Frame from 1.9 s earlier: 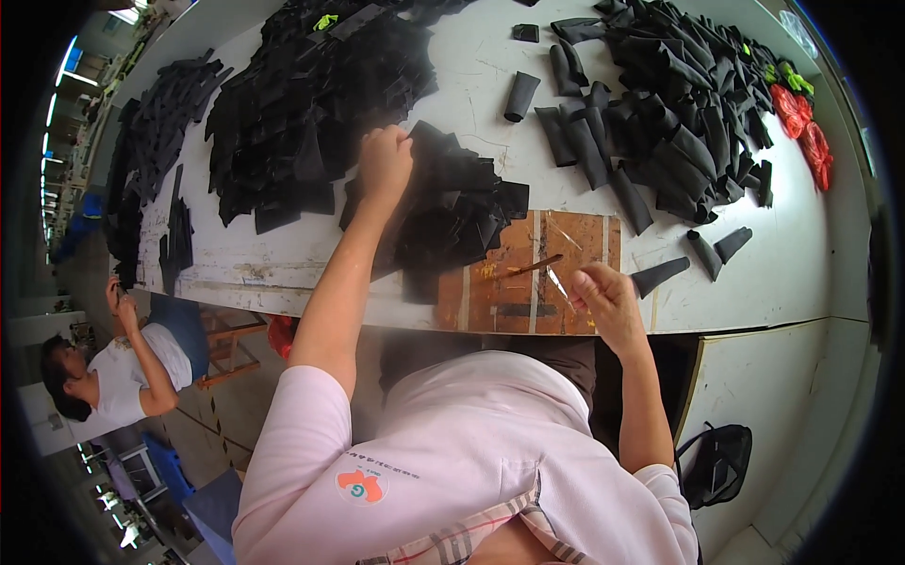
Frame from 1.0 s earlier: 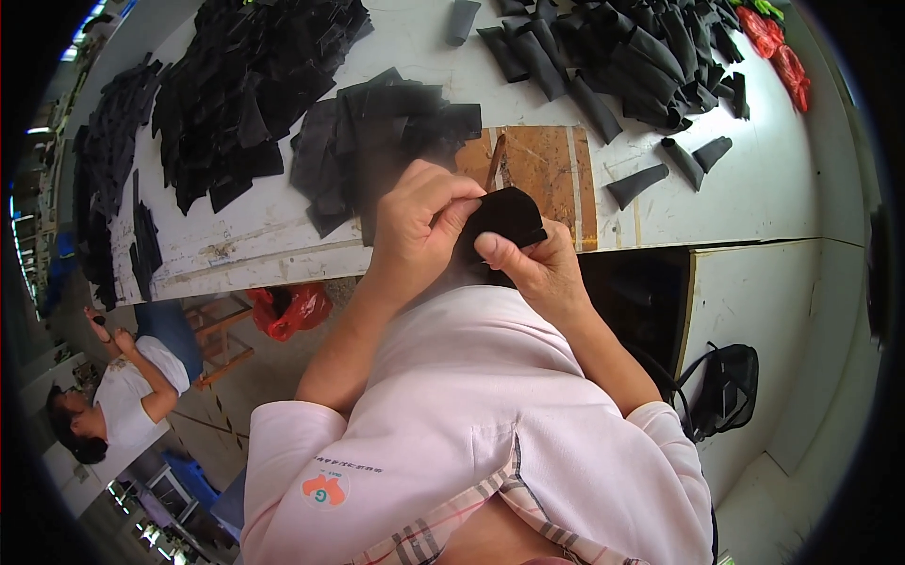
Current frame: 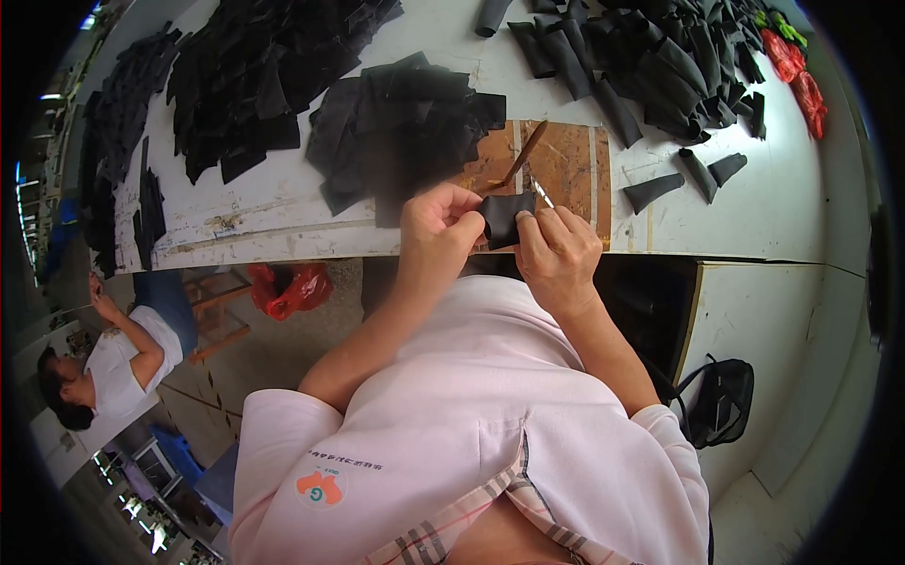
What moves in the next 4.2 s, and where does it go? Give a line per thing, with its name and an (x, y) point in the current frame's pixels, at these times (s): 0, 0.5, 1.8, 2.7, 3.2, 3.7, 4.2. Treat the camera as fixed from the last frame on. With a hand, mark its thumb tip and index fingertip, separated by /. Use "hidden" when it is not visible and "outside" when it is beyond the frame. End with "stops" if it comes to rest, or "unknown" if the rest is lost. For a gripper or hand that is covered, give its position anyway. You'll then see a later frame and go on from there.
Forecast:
black fabric sleeve piece: (506, 218) (510, 202) (505, 201) (514, 222) (513, 157) (500, 137) (515, 164)
left hand: (482, 210)/(484, 210) (497, 220)/(495, 211) (490, 200)/(493, 188) (511, 226)/(513, 192) (489, 113)/(531, 93) (473, 119)/(486, 104) (502, 153)/(505, 141)
right hand: (524, 234)/(527, 224) (501, 233)/(517, 221) (515, 197)/(517, 204) (534, 203)/(529, 209) (557, 107)/(544, 144) (522, 121)/(518, 152) (526, 145)/(513, 165)

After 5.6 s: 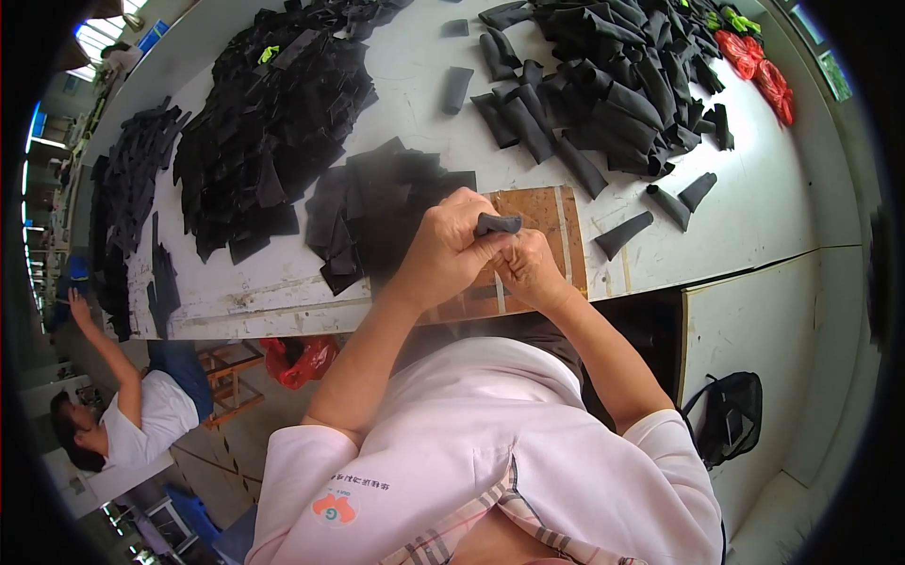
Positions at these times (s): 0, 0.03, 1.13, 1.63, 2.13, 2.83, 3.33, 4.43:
black fabric sleeve piece: (496, 225) (495, 220) (622, 31) hidden hidden hidden hidden hidden
black fabric sleeve piece: hidden hidden (322, 207) (331, 225) (459, 323) (467, 274) (458, 275) (457, 310)
left hand: (513, 240)/(510, 236) (512, 237)/(508, 231) (333, 220)/(304, 208) (331, 231)/(331, 234) (412, 281)/(431, 284) (448, 294)/(443, 286) (445, 281)/(439, 266) (447, 326)/(453, 267)
right hand: (482, 258)/(489, 255) (482, 256)/(489, 252) (588, 78)/(560, 113) (454, 297)/(456, 288) (467, 315)/(473, 305) (469, 294)/(481, 267) (474, 272)/(473, 268) (471, 298)/(476, 314)

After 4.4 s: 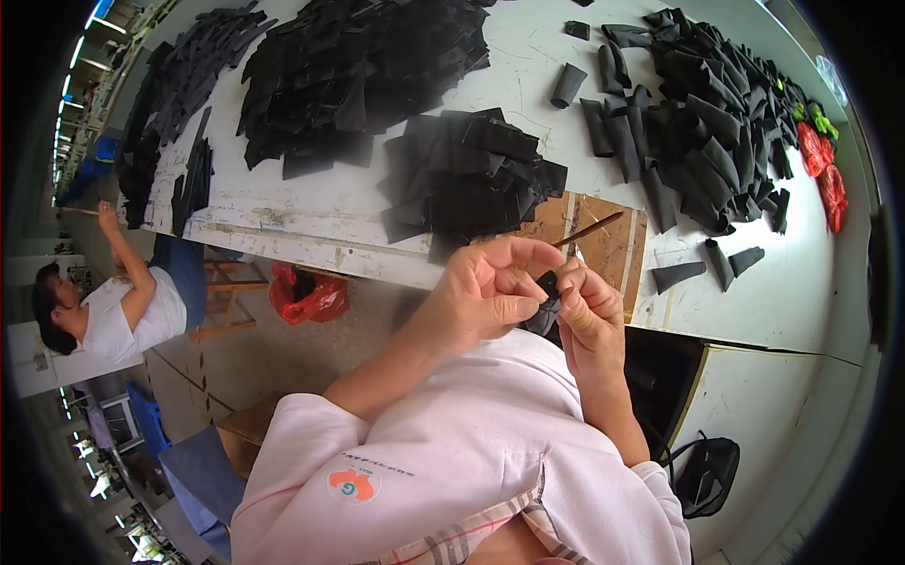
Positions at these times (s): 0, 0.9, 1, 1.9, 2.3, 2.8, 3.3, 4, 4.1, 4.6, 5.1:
black fabric sleeve piece: (546, 298) (610, 246) (590, 220) (578, 234) (581, 228) (588, 232) (587, 229) (599, 237) (597, 232) (586, 223) (573, 226)
left hand: (538, 311)/(553, 255) (586, 208)/(614, 182) (571, 190)/(610, 172) unknown
right hand: (566, 290)/(558, 307) (639, 207)/(622, 227) (624, 204)/(610, 224) (606, 219)/(598, 240) (609, 217)/(598, 240) (617, 211)/(597, 235) (598, 195)/(587, 227) (581, 261)/(603, 212) (585, 255)/(598, 217) (580, 252)/(596, 231) (571, 250)/(581, 242)

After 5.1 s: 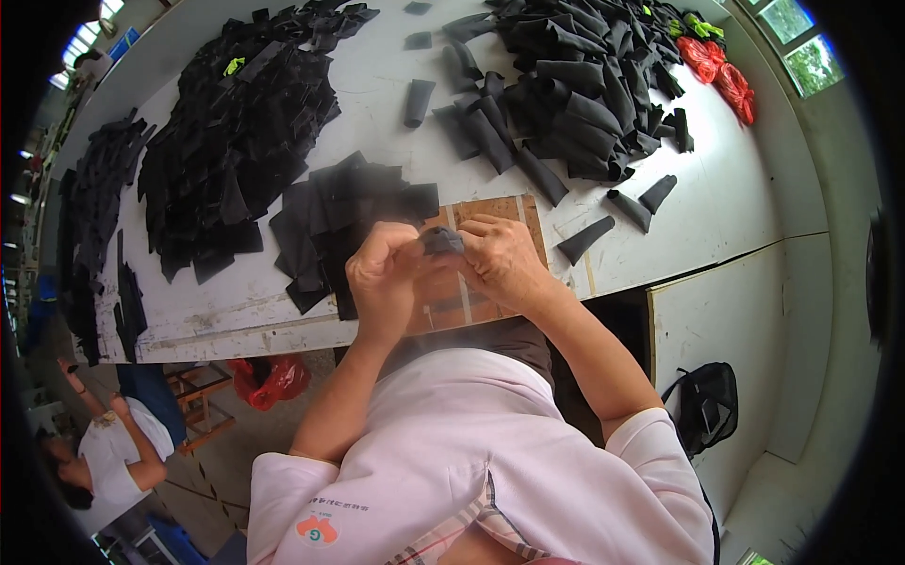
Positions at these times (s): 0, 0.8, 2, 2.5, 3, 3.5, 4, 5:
black fabric sleeve piece: (441, 242) (442, 235) (433, 250) (631, 24) hidden hidden hidden hidden
black fabric sleeve piece: hidden hidden hidden (365, 185) (372, 202) (450, 286) (448, 290) (426, 295)
left hand: (425, 243)/(415, 249) (444, 237)/(450, 228) (404, 238)/(415, 228) (369, 203)/(355, 183) (365, 207)/(366, 199) (405, 290)/(410, 279) (419, 291)/(427, 289) (419, 298)/(420, 276)
right hand: (451, 263)/(457, 253) (447, 261)/(461, 252) (441, 274)/(465, 268) (610, 51)/(562, 68) (443, 304)/(454, 287) (443, 301)/(453, 297) (480, 297)/(471, 288) (437, 289)/(441, 299)

